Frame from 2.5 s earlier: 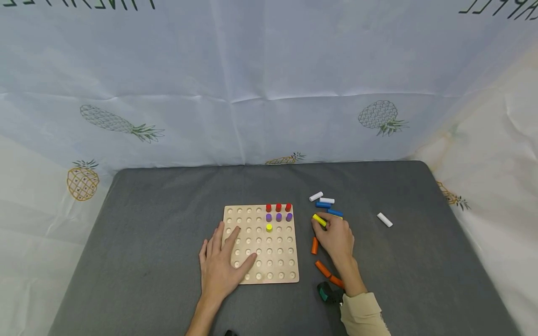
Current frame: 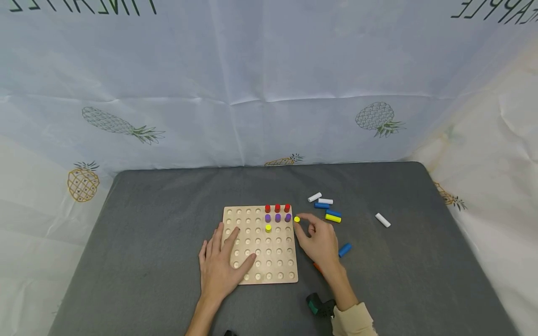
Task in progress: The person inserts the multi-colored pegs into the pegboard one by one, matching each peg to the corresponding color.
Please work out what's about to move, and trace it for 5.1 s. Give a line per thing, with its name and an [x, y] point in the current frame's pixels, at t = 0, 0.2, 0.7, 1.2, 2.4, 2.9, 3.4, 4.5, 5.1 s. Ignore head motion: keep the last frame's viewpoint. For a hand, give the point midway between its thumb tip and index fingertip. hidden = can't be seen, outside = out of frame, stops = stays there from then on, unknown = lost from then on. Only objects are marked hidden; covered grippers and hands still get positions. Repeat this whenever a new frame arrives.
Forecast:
yellow peg: [297, 220] [293, 221] [284, 224] [278, 227] stops
right hand: [296, 223] [292, 225] [281, 228] [275, 231] [282, 230] [300, 225] [314, 222] [328, 221] [325, 224]

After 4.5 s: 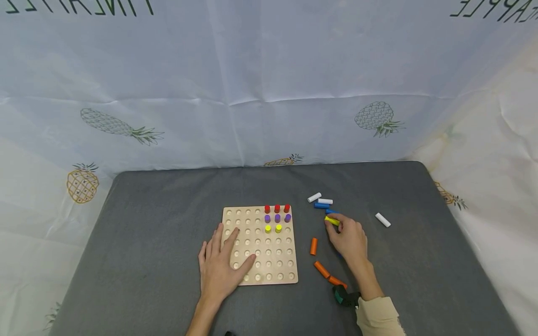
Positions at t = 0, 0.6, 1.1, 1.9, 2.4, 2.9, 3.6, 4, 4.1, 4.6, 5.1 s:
yellow peg: [332, 220] [330, 224] [326, 223] [312, 220] [301, 221] [291, 225] stops
right hand: [328, 222] [325, 224] [322, 223] [311, 223] [300, 226] [290, 229] [287, 231] [287, 231] [288, 231] [303, 235] [314, 244]

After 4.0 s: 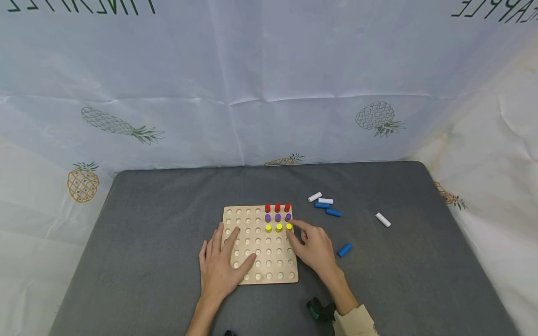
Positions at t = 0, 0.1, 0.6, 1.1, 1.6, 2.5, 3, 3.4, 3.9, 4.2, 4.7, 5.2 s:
orange peg: [314, 246] [314, 246] [314, 246] [315, 243] [315, 247] [314, 247] [314, 245] [313, 244] [312, 244] [308, 240] [300, 238] [289, 238]
right hand: [287, 230] [288, 231] [303, 235] [315, 243] [313, 248] [311, 248] [310, 247] [310, 245] [309, 244] [307, 243] [299, 242] [287, 242]

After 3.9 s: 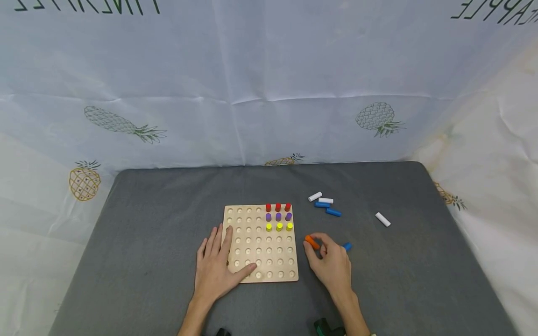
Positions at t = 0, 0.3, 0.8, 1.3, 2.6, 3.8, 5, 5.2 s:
orange peg: [312, 243] [308, 239] [301, 237] [290, 237] [271, 238] stops
right hand: [309, 243] [307, 242] [300, 240] [288, 240] [267, 243] [267, 243] [286, 259] [292, 261]

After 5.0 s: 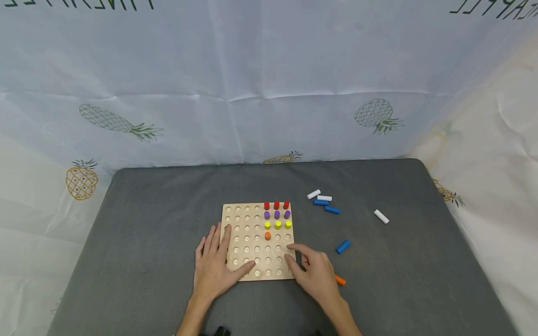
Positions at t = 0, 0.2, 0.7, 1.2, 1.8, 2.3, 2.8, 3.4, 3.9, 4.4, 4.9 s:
orange peg: [321, 265] [321, 265] [321, 265] [321, 265] [321, 265] [321, 264] [319, 261] [313, 252] [304, 244] [295, 237] [284, 234]
right hand: [285, 257] [290, 260] [306, 266] [315, 267] [317, 267] [317, 265] [315, 264] [312, 257] [303, 249] [295, 242] [282, 239]

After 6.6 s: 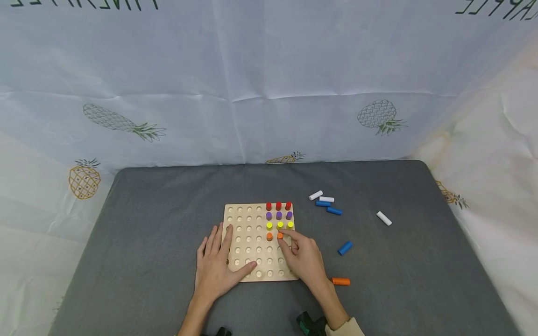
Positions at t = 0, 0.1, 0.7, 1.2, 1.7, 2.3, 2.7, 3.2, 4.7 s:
orange peg: [340, 281] [340, 281] [340, 281] [340, 281] [340, 281] [341, 281] [341, 282] [341, 282] [333, 270]
right hand: [278, 240] [278, 240] [279, 241] [287, 249] [295, 258] [305, 270] [316, 280] [331, 287] [330, 276]

